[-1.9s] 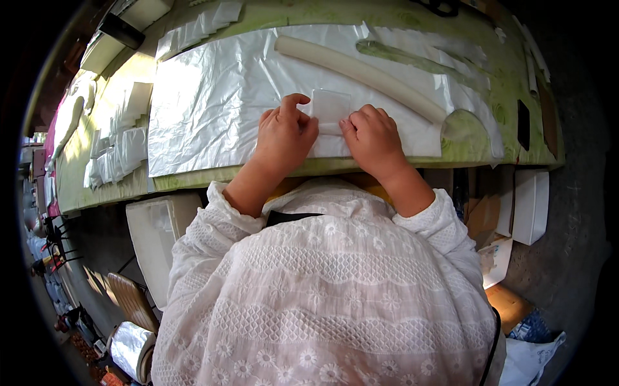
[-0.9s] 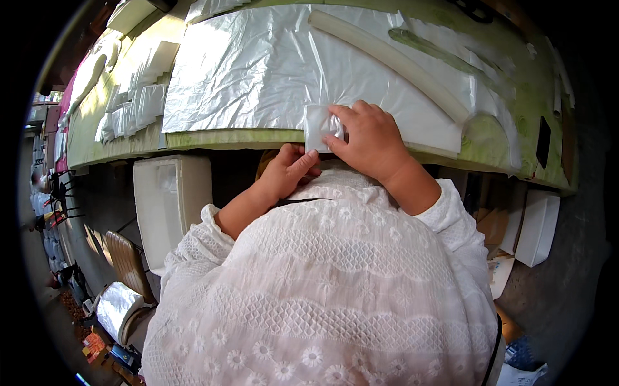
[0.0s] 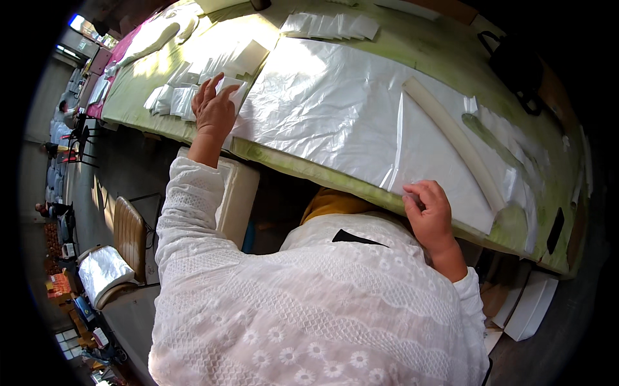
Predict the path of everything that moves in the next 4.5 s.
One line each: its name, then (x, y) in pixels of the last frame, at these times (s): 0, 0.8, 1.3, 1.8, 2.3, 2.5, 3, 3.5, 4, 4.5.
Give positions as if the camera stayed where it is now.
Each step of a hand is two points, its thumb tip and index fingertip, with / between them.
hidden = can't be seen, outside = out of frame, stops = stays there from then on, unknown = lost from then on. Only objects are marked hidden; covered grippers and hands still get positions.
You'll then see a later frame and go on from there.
long cream tube: (458, 140) (441, 160) (425, 154) stops
thin white plastic bag with handles: (372, 124) (372, 124) (393, 140) (391, 142) (392, 142) (395, 138) (402, 139) (401, 138) (403, 138) (408, 139)
left hand: (226, 102)/(234, 88) (404, 170)/(422, 159) (463, 206)/(474, 198) (462, 207)/(460, 198) (466, 200)/(462, 196) (466, 195)/(463, 193) (467, 200)/(464, 198) (472, 194)/(469, 188) (475, 179)/(474, 179) (487, 191)/(483, 175)
right hand: (408, 198)/(410, 188) (435, 210)/(455, 191) (484, 221)/(489, 214) (501, 210)/(509, 207) (486, 236)/(493, 232) (475, 226)/(484, 218) (489, 202)/(481, 206) (482, 209)/(479, 218) (483, 215)/(487, 223) (501, 173)/(531, 163)

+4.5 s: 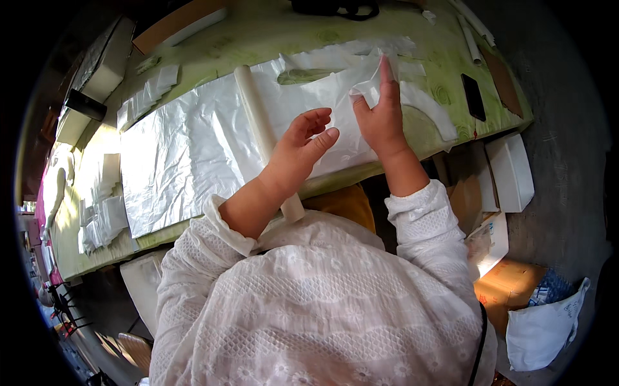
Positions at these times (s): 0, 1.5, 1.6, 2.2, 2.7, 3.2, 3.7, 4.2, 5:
long cream tube: (264, 140) (254, 143) (254, 142) (227, 154) (223, 156) (177, 174) (140, 186) (127, 185) (220, 143)
thin white plastic bag with handles: (282, 125) (230, 136) (230, 135) (216, 143) (193, 153) (164, 166) (138, 179) (126, 178) (214, 130)
left hand: (334, 130)/(330, 115) (265, 157)/(272, 130) (267, 159)/(275, 135) (240, 168)/(235, 146) (249, 161)/(252, 146) (202, 192)/(199, 169) (162, 184)/(138, 170) (139, 185)/(117, 169) (225, 121)/(197, 103)
right hand: (352, 97)/(375, 63) (273, 210)/(263, 202) (271, 209)/(261, 201) (260, 104)/(268, 79) (234, 196)/(221, 179) (257, 215)/(245, 214) (273, 209)/(263, 208) (272, 208)/(262, 207) (238, 207)/(247, 152)

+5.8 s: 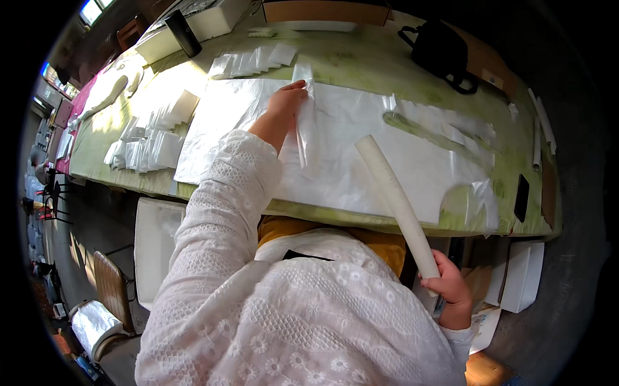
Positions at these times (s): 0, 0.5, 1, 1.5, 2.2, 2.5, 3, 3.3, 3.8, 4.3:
long cream tube: (402, 210) (362, 132) (384, 136) stops
thin white plastic bag with handles: (305, 116) (303, 159) (324, 172) (323, 185) (320, 148) (323, 152) (327, 200) (330, 153) (313, 151) (323, 161)
left hand: (305, 90)/(306, 83) (314, 155)/(317, 151) (326, 225)/(332, 215) (294, 215)/(310, 188) (313, 180)/(295, 138) (320, 185)/(309, 156) (318, 193)/(318, 167) (314, 188)/(311, 160) (310, 192)/(315, 173) (310, 194)/(316, 167)
right hand: (423, 281)/(420, 253) (394, 176)/(402, 152) (348, 206)/(337, 174) (335, 205)/(324, 196) (331, 155)/(339, 165) (333, 163)/(336, 166) (330, 200)/(322, 189) (330, 164)/(328, 160) (321, 166)/(325, 166) (328, 170)/(335, 178)

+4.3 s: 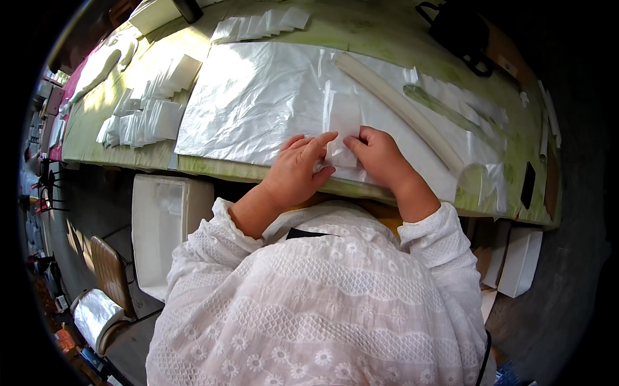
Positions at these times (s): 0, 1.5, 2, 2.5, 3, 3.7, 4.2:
thin white plastic bag with handles: (342, 130) (352, 162) (353, 133) (353, 143) (322, 174) (323, 187) (326, 201)
left hand: (327, 165)/(336, 137) (329, 166)/(341, 152) (338, 142)/(333, 137) (354, 174)/(358, 134) (315, 192)/(305, 187) (313, 207)/(306, 178) (318, 191)/(322, 188)
right hand: (347, 141)/(353, 149) (370, 172)/(365, 157) (362, 142)/(370, 147) (365, 144)/(368, 119) (331, 190)/(329, 171) (339, 185)/(350, 157) (335, 193)/(338, 172)

